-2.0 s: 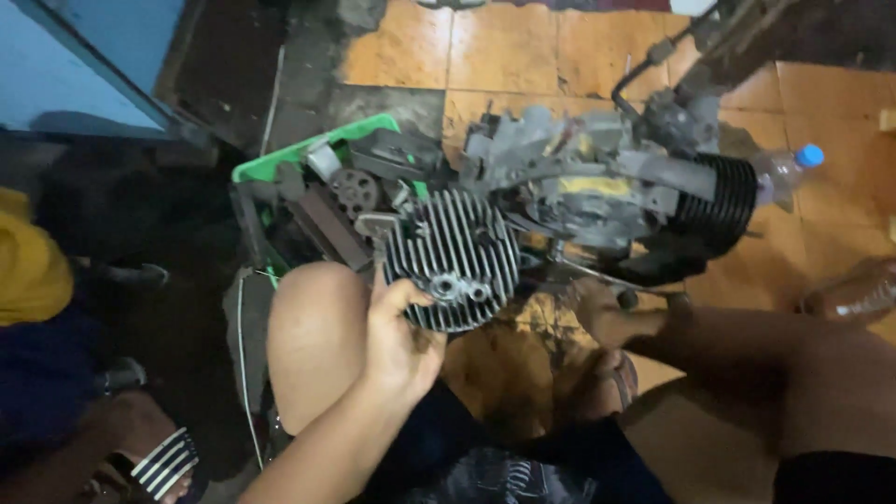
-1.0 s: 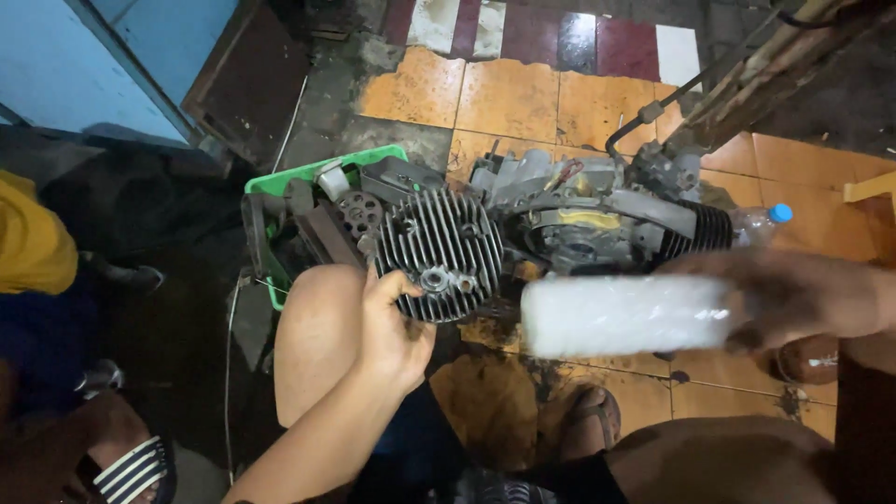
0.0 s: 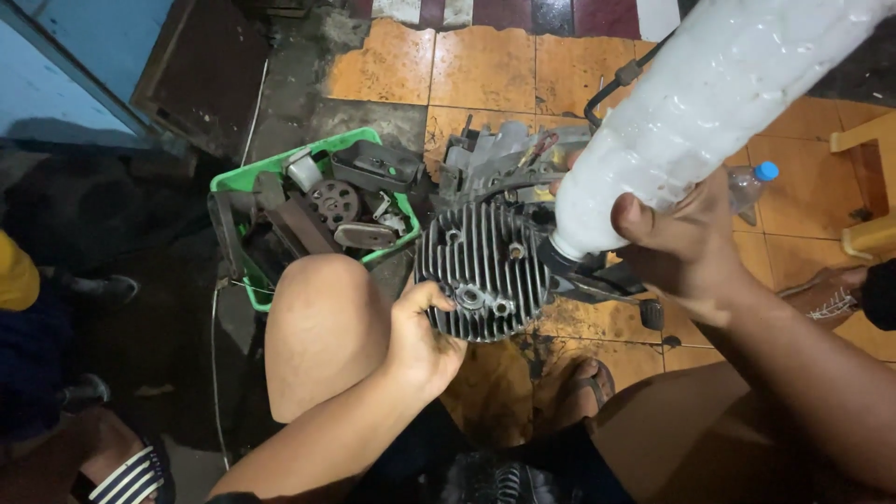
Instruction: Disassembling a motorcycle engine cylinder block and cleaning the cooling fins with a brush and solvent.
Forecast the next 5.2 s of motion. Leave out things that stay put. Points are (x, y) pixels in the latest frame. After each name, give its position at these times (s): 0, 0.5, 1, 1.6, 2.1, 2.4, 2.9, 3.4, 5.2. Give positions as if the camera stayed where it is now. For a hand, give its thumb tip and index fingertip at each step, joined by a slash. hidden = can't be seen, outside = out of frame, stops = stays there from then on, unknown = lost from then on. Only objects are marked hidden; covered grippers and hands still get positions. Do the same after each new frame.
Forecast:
round finned metal cylinder head: (482, 272) (484, 273) (477, 272) (477, 272) (464, 267) (414, 255) (447, 281) (452, 261) (459, 236)
white plastic bottle with black cap: (693, 109) (753, 133) (781, 144) (748, 161) (731, 95) (606, 227) (537, 341) (569, 338) (592, 317)
left hand: (450, 308)/(433, 283) (452, 309)/(439, 279) (446, 310)/(428, 294) (445, 311)/(433, 259) (432, 301)/(415, 261) (392, 300)/(380, 247) (414, 318)/(390, 262) (418, 294)/(387, 257) (435, 271)/(415, 254)
right hand: (614, 208)/(600, 140) (607, 225)/(614, 153) (620, 231)/(616, 160) (638, 219)/(700, 96) (576, 224)/(598, 153) (655, 310)/(612, 215) (567, 357)/(538, 322) (585, 340)/(571, 325) (653, 184)/(640, 178)

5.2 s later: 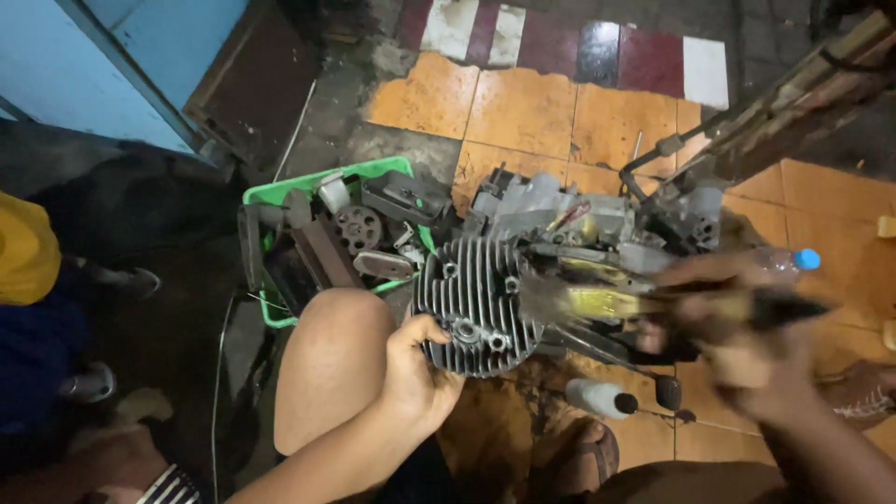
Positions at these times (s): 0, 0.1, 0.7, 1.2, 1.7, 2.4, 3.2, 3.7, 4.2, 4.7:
round finned metal cylinder head: (477, 307) (478, 305) (495, 315) (476, 304) (481, 312) (494, 325) (476, 312) (476, 310) (485, 322) (484, 322)
paintbrush with black-tipped wooden handle: (665, 302) (655, 326) (647, 346) (637, 371) (645, 414) (694, 319) (673, 365) (671, 401) (639, 414) (647, 443)
left hand: (448, 341)/(431, 318) (451, 339)/(427, 302) (466, 348)/(437, 293) (452, 341)/(432, 329) (451, 345)/(440, 322) (455, 360)/(436, 353) (443, 348)/(432, 343) (445, 346)/(425, 345) (455, 360)/(425, 299) (452, 359)/(437, 304)
right hand: (688, 303)/(674, 292) (654, 328)/(634, 316) (630, 360)/(610, 341) (635, 386)/(611, 360) (640, 417)/(604, 394) (710, 335)/(688, 350) (662, 363)/(638, 354) (655, 410)/(621, 386) (629, 428)/(608, 403) (619, 450)/(600, 434)

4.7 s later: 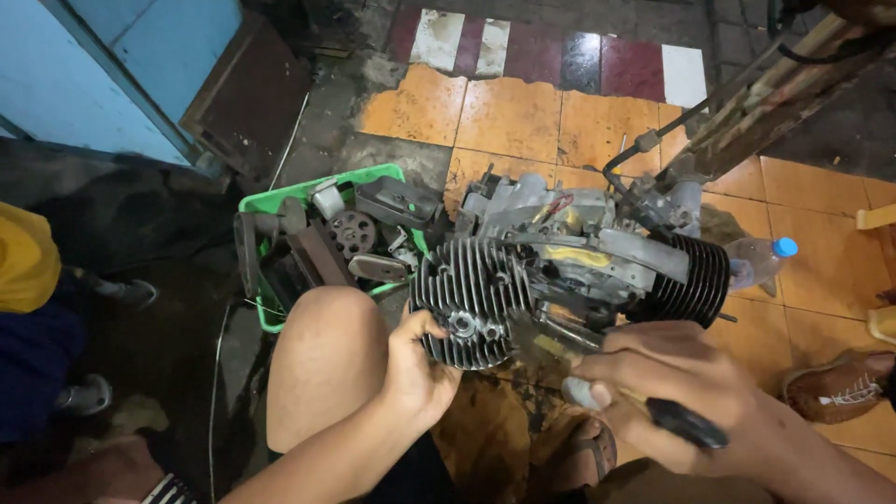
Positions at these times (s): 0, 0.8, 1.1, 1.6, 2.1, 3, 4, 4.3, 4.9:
round finned metal cylinder head: (472, 304) (464, 297) (463, 297) (480, 311) (492, 321) (490, 323) (495, 328) stops
paintbrush with black-tipped wooden handle: (616, 386) (590, 375) (616, 371) (656, 316) (658, 304) (637, 324) (678, 287) (677, 274) (681, 271)
left hand: (441, 338)/(427, 290) (439, 332)/(423, 314) (439, 331)/(423, 310) (447, 343)/(426, 282) (450, 350)/(437, 288) (453, 352)/(434, 290) (452, 356)/(461, 311) (454, 355)/(453, 327) (456, 354)/(458, 322)
right hand: (591, 394)/(574, 382) (577, 374)/(563, 362) (591, 373)/(569, 357) (657, 308)/(645, 326) (668, 288)/(641, 303) (628, 324)/(610, 326) (688, 271)/(657, 285) (683, 258)/(652, 271) (695, 252)/(664, 264)

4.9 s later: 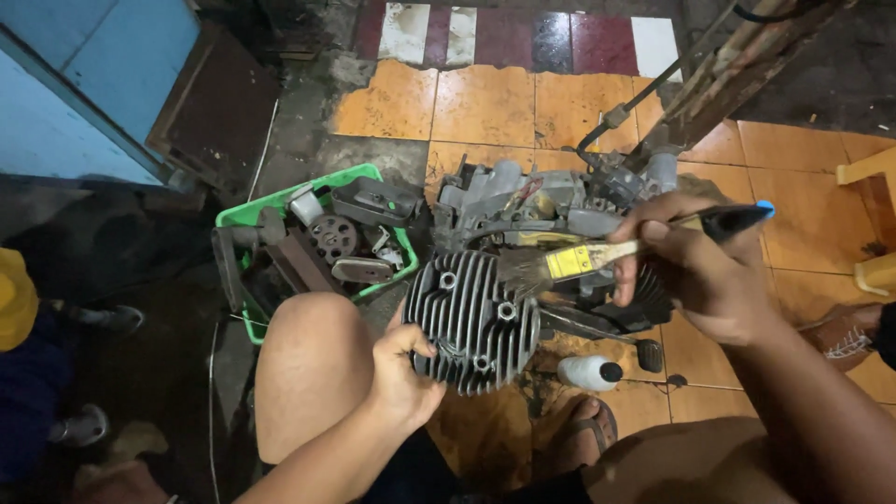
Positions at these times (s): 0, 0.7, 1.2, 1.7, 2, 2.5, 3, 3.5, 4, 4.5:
round finned metal cylinder head: (470, 319) (477, 330) (478, 336) (478, 333) (479, 334) (479, 332) (472, 321) (441, 234) (427, 234) (439, 230)
paintbrush with black-tipped wooden handle: (630, 246) (610, 237) (628, 233) (627, 238) (637, 242) (632, 250) (634, 248) (651, 281) (588, 264) (576, 289)
left hand: (427, 351)/(427, 318) (431, 356)/(446, 305) (432, 360)/(439, 323) (432, 359)/(442, 313) (436, 359)/(448, 313) (433, 354)/(437, 290) (434, 347)/(439, 293) (391, 238)/(398, 196) (383, 239)/(386, 209) (394, 237)/(396, 207)
right hand: (642, 226)/(613, 241) (620, 220)/(597, 240) (623, 219)/(604, 240) (601, 240)/(596, 245) (612, 244)/(602, 253) (604, 250)/(599, 256) (610, 250)/(610, 248) (645, 291)/(629, 270) (639, 287)/(578, 285) (552, 295)/(539, 287)

